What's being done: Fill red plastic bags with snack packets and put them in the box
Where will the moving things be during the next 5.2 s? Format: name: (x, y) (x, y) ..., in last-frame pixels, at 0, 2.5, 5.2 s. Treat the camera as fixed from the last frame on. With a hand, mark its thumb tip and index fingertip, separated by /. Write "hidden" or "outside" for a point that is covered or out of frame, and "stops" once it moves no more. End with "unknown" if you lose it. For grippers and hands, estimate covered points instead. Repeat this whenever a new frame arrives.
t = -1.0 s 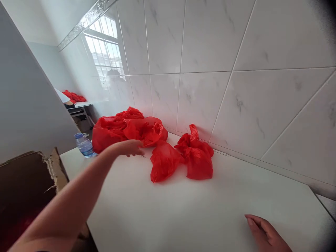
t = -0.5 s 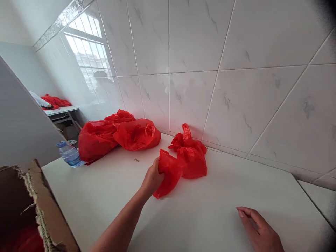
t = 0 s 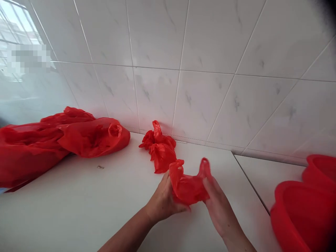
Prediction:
red plastic bag: (190, 187) (197, 207) (199, 201)
left hand: (193, 210)/(185, 176) (176, 194)/(191, 187) (171, 188)/(162, 174)
right hand: (207, 178)/(200, 168) (208, 210)/(199, 193) (326, 215)/(324, 207)

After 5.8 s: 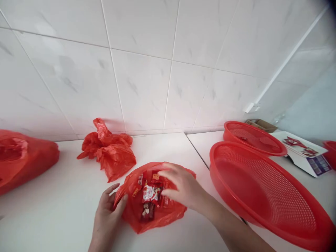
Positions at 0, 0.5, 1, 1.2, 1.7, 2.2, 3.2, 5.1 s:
red plastic bag: (155, 200) (160, 199) (153, 181) (150, 181) (151, 199) (154, 198) (151, 195) hidden
handful of snack packets: (151, 195) (151, 195) (149, 174) (147, 170) hidden hidden hidden hidden
left hand: (129, 193)/(122, 185) (127, 180)/(122, 174) (108, 162)/(98, 140) (120, 161)/(116, 142) (148, 160)/(155, 151) (148, 169)/(153, 169) (142, 173)/(144, 176) unknown
right hand: (166, 192)/(160, 174) (188, 181)/(191, 183) (201, 141)/(203, 146) (196, 136)/(196, 136) (157, 161)/(150, 159) (155, 153)/(145, 163) (155, 165)/(148, 161) unknown

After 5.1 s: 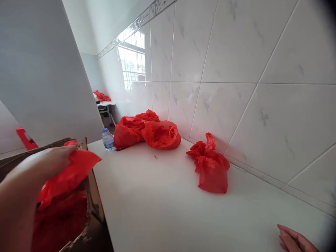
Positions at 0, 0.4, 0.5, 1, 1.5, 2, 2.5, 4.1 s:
red plastic bag: (213, 174) (213, 174) (213, 174) (229, 202) (253, 234) (253, 221) (259, 224) (256, 246)
left hand: (73, 153)/(78, 151) (155, 160)/(162, 147) (180, 166)/(189, 153) (231, 207)/(237, 213) (226, 221)/(246, 213) (259, 226)/(266, 227) (217, 191)/(211, 188) (222, 218)/(238, 228)

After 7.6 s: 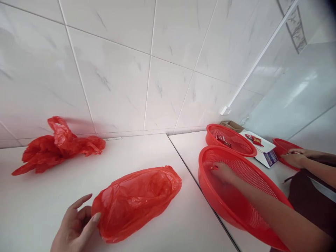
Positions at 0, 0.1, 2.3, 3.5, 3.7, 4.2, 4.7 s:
red plastic bag: hidden (136, 201) (144, 199) (129, 186) (127, 183) (106, 196) (107, 219)
handful of snack packets: (215, 168) (214, 168) (135, 198) (116, 187) (113, 181) hidden hidden

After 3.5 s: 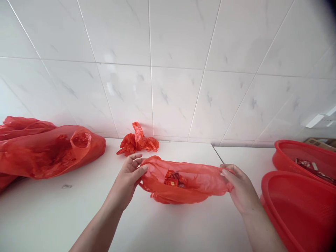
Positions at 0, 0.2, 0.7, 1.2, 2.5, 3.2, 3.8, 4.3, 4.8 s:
red plastic bag: (183, 182) (183, 178) (172, 182) (172, 200) (174, 200) (169, 200) (118, 206) hidden hidden
left hand: (147, 162)/(144, 157) (148, 156)/(142, 143) (142, 136)/(144, 130) (171, 157)/(174, 145) (168, 166)/(166, 175) (159, 200)/(159, 185) (119, 185)/(126, 186) unknown
right hand: (222, 167)/(226, 174) (224, 157)/(227, 164) (234, 142)/(224, 150) (176, 160)/(178, 173) (176, 168)/(171, 165) (190, 162)/(189, 161) (187, 166)/(186, 164) (185, 167)/(184, 167) (184, 167)/(182, 167)

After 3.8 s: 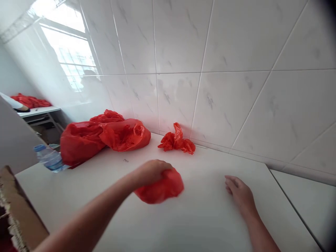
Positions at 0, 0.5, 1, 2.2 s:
red plastic bag: (187, 146) (187, 146) (187, 146) (209, 177)

